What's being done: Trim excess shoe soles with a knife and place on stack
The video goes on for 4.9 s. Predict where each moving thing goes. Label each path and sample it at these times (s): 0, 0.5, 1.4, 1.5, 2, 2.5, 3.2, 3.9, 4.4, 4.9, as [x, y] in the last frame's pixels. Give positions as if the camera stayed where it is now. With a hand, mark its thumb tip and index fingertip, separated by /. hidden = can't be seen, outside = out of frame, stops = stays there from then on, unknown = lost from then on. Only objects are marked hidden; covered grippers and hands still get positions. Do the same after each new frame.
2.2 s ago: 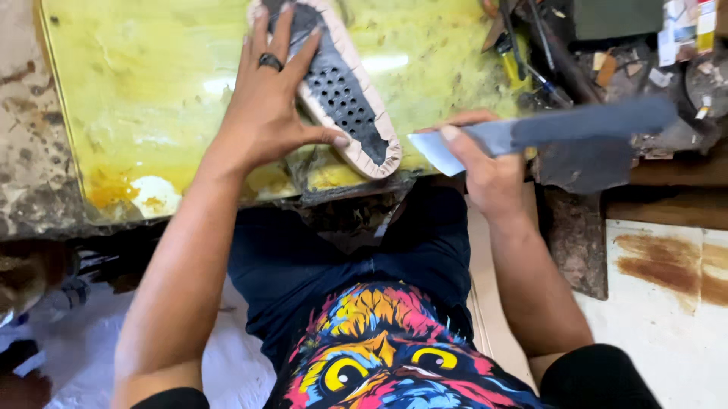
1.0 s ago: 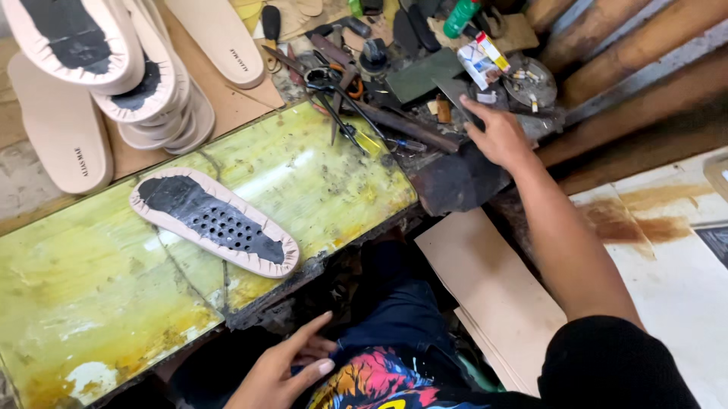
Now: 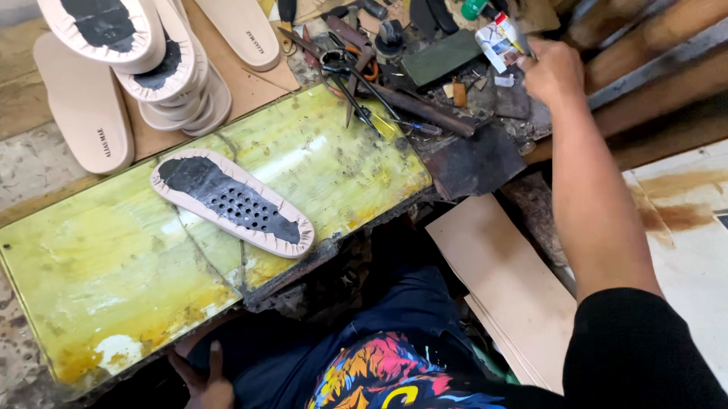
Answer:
beige shoe sole with black perforated underside: [233, 202] [233, 202] [233, 202] [233, 202] [233, 202] [233, 202] [237, 207] [224, 227] stops
wide-bladed knife with dark handle: [530, 55] [527, 231] [541, 206] [496, 197] [452, 218] [311, 223] [302, 146] [340, 140] [294, 155] [298, 151]
left hand: [220, 361]/[212, 340] [225, 350]/[191, 336] [223, 338]/[174, 349] [224, 341]/[179, 347] [331, 347]/[335, 297] [360, 266]/[371, 258] [248, 267]/[246, 175] [252, 279]/[229, 201] stops
right hand: [522, 57]/[523, 43] [513, 221]/[503, 215] [545, 206]/[526, 207] [498, 192]/[485, 206] [442, 233]/[432, 228] [299, 234]/[318, 179] [278, 191]/[283, 189] [299, 181]/[300, 188] [280, 199]/[285, 200] [274, 197]/[280, 196]

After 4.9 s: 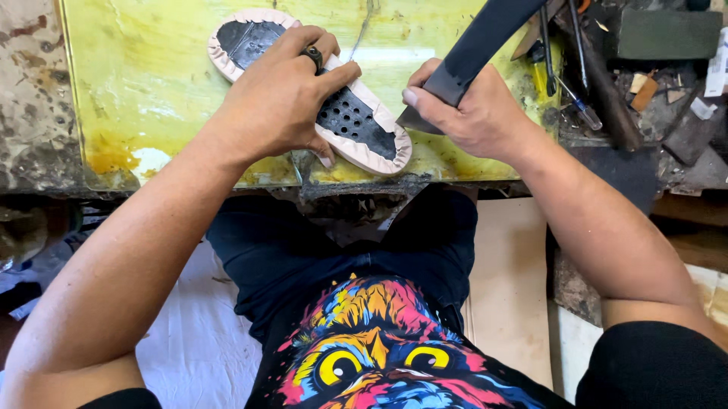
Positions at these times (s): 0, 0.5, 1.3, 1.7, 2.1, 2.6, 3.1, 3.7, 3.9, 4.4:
beige shoe sole with black perforated underside: [313, 93] [313, 95] [312, 93] [303, 111] [306, 116] [306, 136] [315, 150] [326, 165] [331, 171] [344, 191]
wide-bladed knife with dark handle: [475, 51] [484, 56] [537, 142] [512, 60] [547, 79] [542, 117] [503, 38] [542, 98] [539, 117] [534, 100]
left hand: [321, 166]/[350, 68] [320, 169]/[349, 71] [323, 177]/[350, 67] [356, 166]/[320, 70] [359, 164]/[320, 76] [363, 169]/[313, 91] [355, 185]/[348, 113] [362, 193]/[348, 130] [368, 198]/[349, 138] [356, 196]/[343, 152]
right hand: [409, 93]/[411, 96] [416, 103]/[418, 111] [444, 142]/[443, 145] [441, 89]/[442, 93] [448, 100]/[449, 106] [447, 117]/[450, 123] [438, 75]/[440, 86] [444, 106]/[446, 112] [447, 115]/[449, 117] [452, 119]/[449, 115]

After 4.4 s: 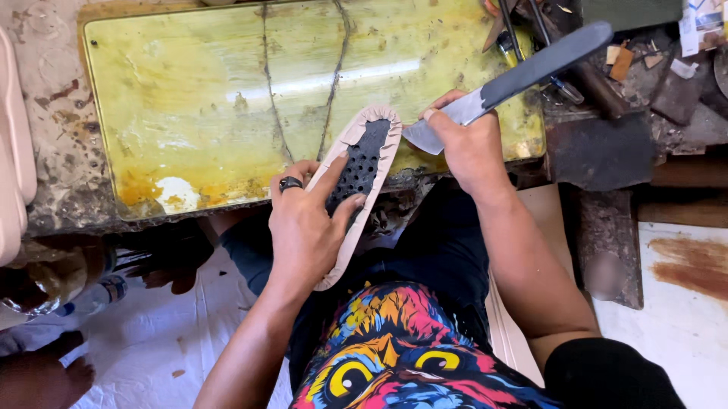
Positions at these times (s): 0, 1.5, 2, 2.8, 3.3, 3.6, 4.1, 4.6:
beige shoe sole with black perforated underside: [348, 195] [406, 160] [406, 160] [412, 159] [412, 159] [412, 159] [405, 158] [241, 127]
wide-bladed knife with dark handle: [507, 86] [476, 24] [510, 108] [726, 170] [579, 113] [620, 102] [662, 57] [650, 63]
left hand: [357, 196]/[340, 157] [361, 89]/[354, 78] [364, 90]/[356, 80] [435, 274]/[433, 274] [521, 208]/[532, 203] [542, 238]/[533, 193] [402, 222]/[434, 184] [184, 169]/[176, 134]
right hand: [436, 116]/[433, 113] [417, 78]/[417, 84] [430, 121]/[432, 123] [630, 103]/[634, 93] [580, 117]/[625, 72] [540, 144]/[584, 95] [634, 71]/[659, 53] [440, 226]/[419, 226]

